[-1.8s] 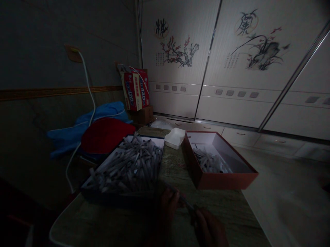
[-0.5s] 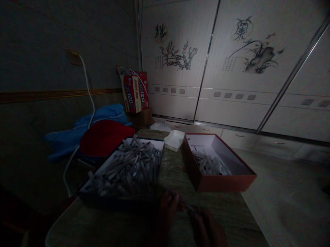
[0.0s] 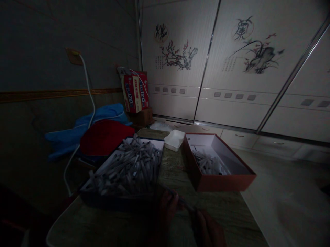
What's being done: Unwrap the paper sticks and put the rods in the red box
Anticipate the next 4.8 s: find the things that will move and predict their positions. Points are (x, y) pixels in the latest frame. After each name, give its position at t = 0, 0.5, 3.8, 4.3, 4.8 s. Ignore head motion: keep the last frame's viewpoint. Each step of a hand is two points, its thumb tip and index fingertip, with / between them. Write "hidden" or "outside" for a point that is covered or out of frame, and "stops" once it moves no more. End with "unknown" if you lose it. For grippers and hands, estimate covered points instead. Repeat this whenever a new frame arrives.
paper-wrapped stick: (181, 202) (180, 200) (189, 205) (185, 197) (180, 189)
left hand: (179, 193)/(176, 195) (179, 193)/(177, 195) (200, 211)/(201, 208) unknown
right hand: (195, 224)/(192, 215) (196, 216)/(192, 212) (200, 198)/(196, 205) unknown

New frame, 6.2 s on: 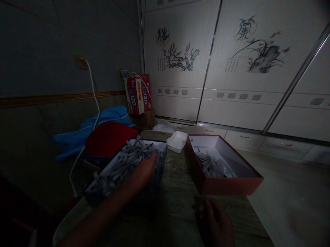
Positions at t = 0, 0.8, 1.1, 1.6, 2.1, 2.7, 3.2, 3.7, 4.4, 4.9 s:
left hand: (156, 168)/(159, 160) (188, 199)/(187, 199) (188, 200)/(186, 199) (188, 199)/(186, 199) (188, 199)/(185, 199) (187, 200)/(185, 198) (188, 200)/(185, 198) (187, 200)/(185, 198) (187, 199)/(185, 198) (185, 198)/(182, 195)
right hand: (205, 203)/(201, 202) (202, 227)/(197, 221) (201, 220)/(199, 219) (204, 223)/(198, 221) (201, 220)/(197, 217) (202, 222)/(198, 217) (203, 222)/(197, 221) (202, 220)/(197, 216) (201, 220)/(198, 219) (208, 218)/(206, 216)

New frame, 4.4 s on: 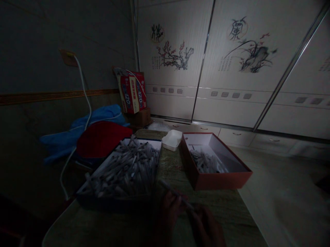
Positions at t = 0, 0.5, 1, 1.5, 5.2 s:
left hand: (182, 196)/(180, 195) (179, 194)/(177, 192) (179, 194)/(178, 193) (180, 195)/(178, 192) (146, 159)/(151, 162)
right hand: (195, 215)/(192, 214) (201, 212)/(199, 211) (196, 211)/(194, 220) (253, 190)/(249, 197) (194, 205)/(192, 204)

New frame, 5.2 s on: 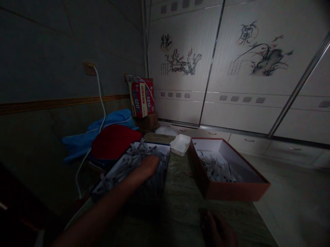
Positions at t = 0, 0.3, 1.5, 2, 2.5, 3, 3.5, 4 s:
left hand: (156, 163)/(160, 166) (157, 161)/(160, 164) (182, 196)/(185, 197) (186, 200)/(186, 198) (188, 200)/(188, 202) (189, 200)/(187, 200) stops
right hand: (206, 214)/(203, 213) (208, 215)/(204, 214) (209, 220)/(201, 229) unknown

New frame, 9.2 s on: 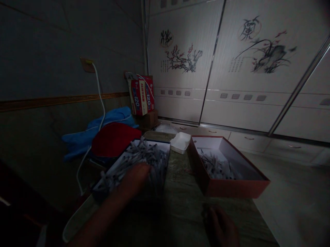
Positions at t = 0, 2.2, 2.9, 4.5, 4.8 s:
paper-wrapped stick: hidden (189, 200) (189, 200) (187, 206) (187, 208)
left hand: (148, 175)/(153, 175) (189, 194)/(186, 197) (187, 193)/(185, 195) (186, 204)/(182, 204) (187, 205)/(183, 204)

